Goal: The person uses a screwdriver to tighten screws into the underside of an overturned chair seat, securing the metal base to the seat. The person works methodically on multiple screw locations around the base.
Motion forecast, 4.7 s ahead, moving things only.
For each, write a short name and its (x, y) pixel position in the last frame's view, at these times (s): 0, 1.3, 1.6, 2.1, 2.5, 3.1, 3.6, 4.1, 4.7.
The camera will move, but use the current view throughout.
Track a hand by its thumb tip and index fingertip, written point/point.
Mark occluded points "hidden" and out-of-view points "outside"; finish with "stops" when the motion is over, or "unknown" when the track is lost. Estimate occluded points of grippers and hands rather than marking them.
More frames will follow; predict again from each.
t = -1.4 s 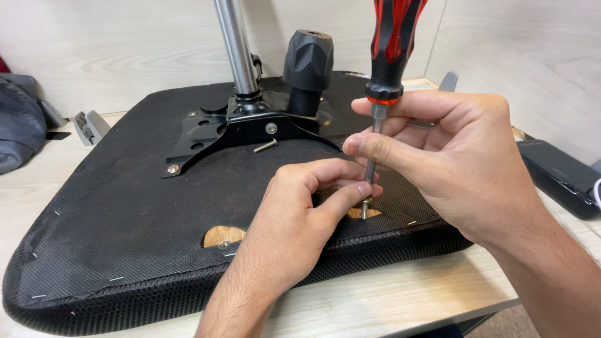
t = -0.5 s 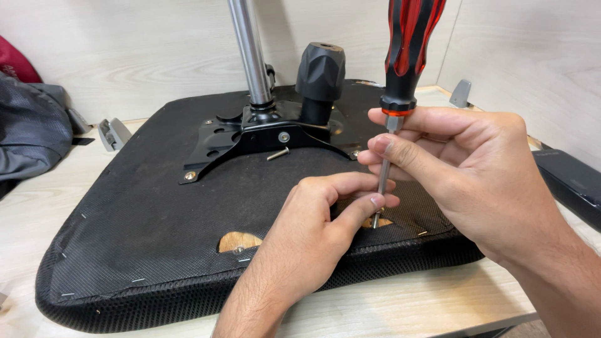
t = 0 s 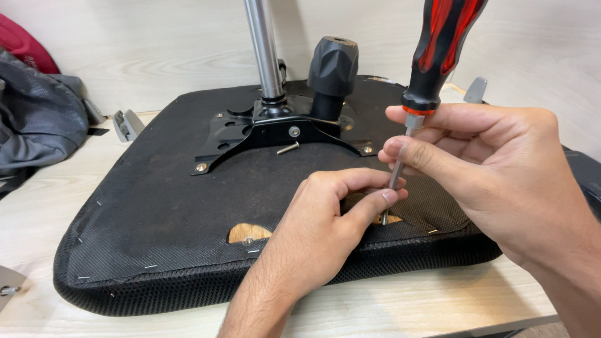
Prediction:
red and black screwdriver: (421, 102) (422, 101) (412, 99) (403, 101) (426, 97) (575, 65) (575, 105) (564, 113) (533, 112)
silver screw: (385, 216) (384, 216) (385, 217) (389, 221) (390, 206) (323, 176) (281, 157) stops
left hand: (392, 195)/(401, 186) (390, 195)/(390, 188) (392, 193)/(405, 188) (400, 208)/(397, 205) (392, 205)/(399, 184) (292, 150)/(303, 147) (429, 164)/(427, 139) (511, 169)/(505, 171) (503, 185)/(501, 189)
right hand: (403, 145)/(396, 142) (398, 144)/(390, 118) (396, 142)/(380, 117) (396, 150)/(388, 138) (403, 140)/(390, 112) (517, 105)/(509, 76) (541, 139)/(529, 123) (528, 147)/(517, 123) (513, 150)/(500, 136)

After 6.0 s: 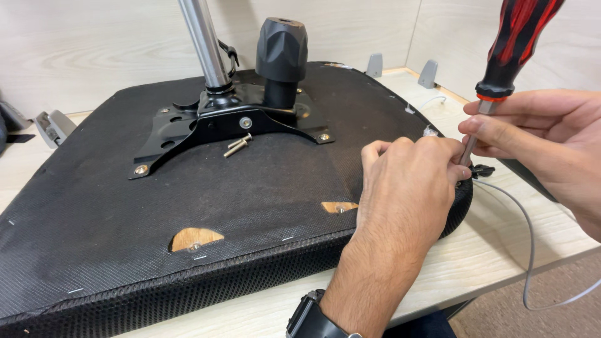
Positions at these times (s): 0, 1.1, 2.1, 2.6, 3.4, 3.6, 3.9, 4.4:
red and black screwdriver: (494, 90) (520, 95) (523, 100) (510, 92) (494, 84) (496, 84) (509, 89) (534, 91)
left hand: (469, 167)/(461, 172) (473, 168)/(469, 175) (471, 176)/(467, 171) (470, 171)/(464, 169) (466, 164)/(462, 168) (468, 167)/(462, 180) (466, 166)/(466, 168) (481, 173)/(468, 177)
right hand: (478, 120)/(471, 111) (481, 129)/(473, 126) (487, 133)/(485, 127) (477, 123)/(477, 118) (471, 118)/(473, 105) (468, 120)/(479, 106) (480, 124)/(491, 109) (487, 127)/(499, 119)

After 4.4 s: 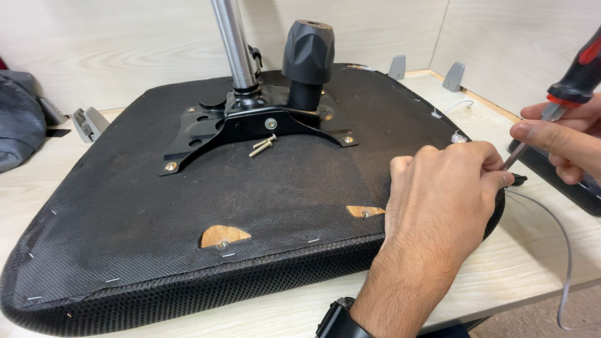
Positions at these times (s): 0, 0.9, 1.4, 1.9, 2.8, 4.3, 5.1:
red and black screwdriver: (569, 94) (531, 93) (542, 88) (570, 90) (527, 91) (549, 88) (545, 84)
left hand: (515, 178)/(498, 182) (504, 173)/(498, 177) (497, 176)/(491, 172) (495, 173)/(496, 172) (494, 174)/(484, 173) (501, 169)/(503, 174) (500, 166)/(499, 170)
right hand: (516, 130)/(529, 122) (504, 130)/(504, 119) (499, 136)/(504, 123) (525, 137)/(521, 122) (503, 134)/(496, 122) (517, 126)/(515, 114) (511, 127)/(516, 108)

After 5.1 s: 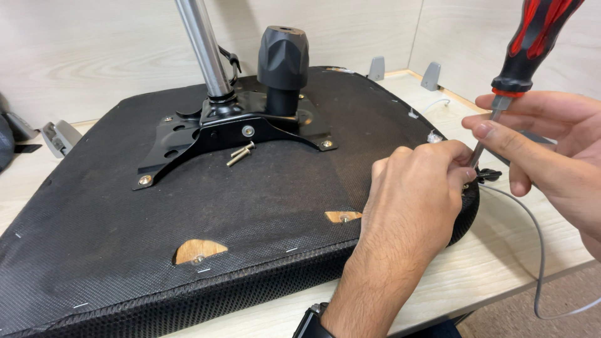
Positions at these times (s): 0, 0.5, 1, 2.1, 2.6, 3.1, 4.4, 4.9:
left hand: (471, 166)/(471, 170) (466, 162)/(480, 159) (467, 167)/(473, 168) (466, 166)/(472, 171) (465, 167)/(471, 167) (470, 160)/(486, 162) (467, 151)/(476, 156) (483, 162)/(469, 165)
right hand: (481, 128)/(486, 108) (483, 127)/(485, 108) (485, 124)/(486, 105) (485, 120)/(489, 106) (479, 123)/(482, 108) (486, 119)/(485, 106) (489, 121)/(487, 101) (476, 126)/(472, 118)

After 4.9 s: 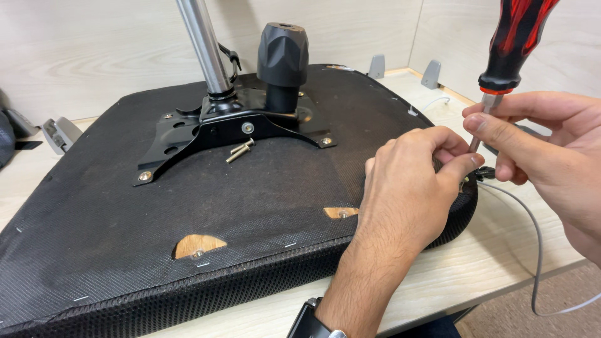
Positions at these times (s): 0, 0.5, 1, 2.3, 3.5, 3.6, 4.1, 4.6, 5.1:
red and black screwdriver: (499, 83) (495, 74) (502, 76) (529, 78) (500, 70) (504, 70) (503, 67) (502, 65) (499, 69)
left hand: (481, 158)/(466, 162) (473, 112)/(479, 100) (488, 116)/(486, 106) (484, 129)/(492, 115) (480, 118)/(481, 107) (484, 121)/(479, 113) (475, 118)/(479, 106) (471, 111)/(480, 101) (487, 119)/(484, 109)
right hand: (474, 124)/(470, 115) (486, 118)/(510, 88) (477, 135)/(490, 110) (477, 149)/(470, 139) (473, 156)/(468, 139) (475, 148)/(472, 137) (473, 147)/(461, 135) (478, 144)/(468, 130) (475, 146)/(471, 130)

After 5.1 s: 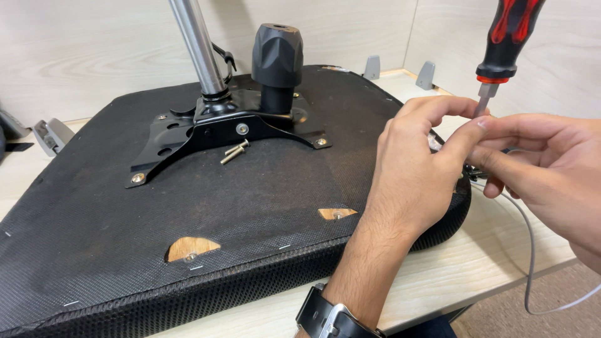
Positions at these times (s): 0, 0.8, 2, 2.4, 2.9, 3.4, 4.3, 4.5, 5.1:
red and black screwdriver: (496, 71) (533, 71) (501, 68) (506, 65) (493, 67) (510, 70) (504, 72) (498, 68) (503, 66)
left hand: (484, 122)/(480, 111) (483, 120)/(491, 118) (476, 116)/(483, 112) (471, 118)/(485, 113) (479, 125)/(477, 117) (477, 121)/(496, 118) (479, 121)/(497, 110) (472, 124)/(490, 117) (466, 123)/(486, 115)
right hand: (472, 148)/(468, 132) (476, 148)/(464, 141) (472, 162)/(463, 148) (474, 154)/(462, 141) (468, 164)/(459, 140) (478, 154)/(461, 143) (483, 165)/(471, 152) (479, 162)/(464, 149) (474, 160)/(463, 148)

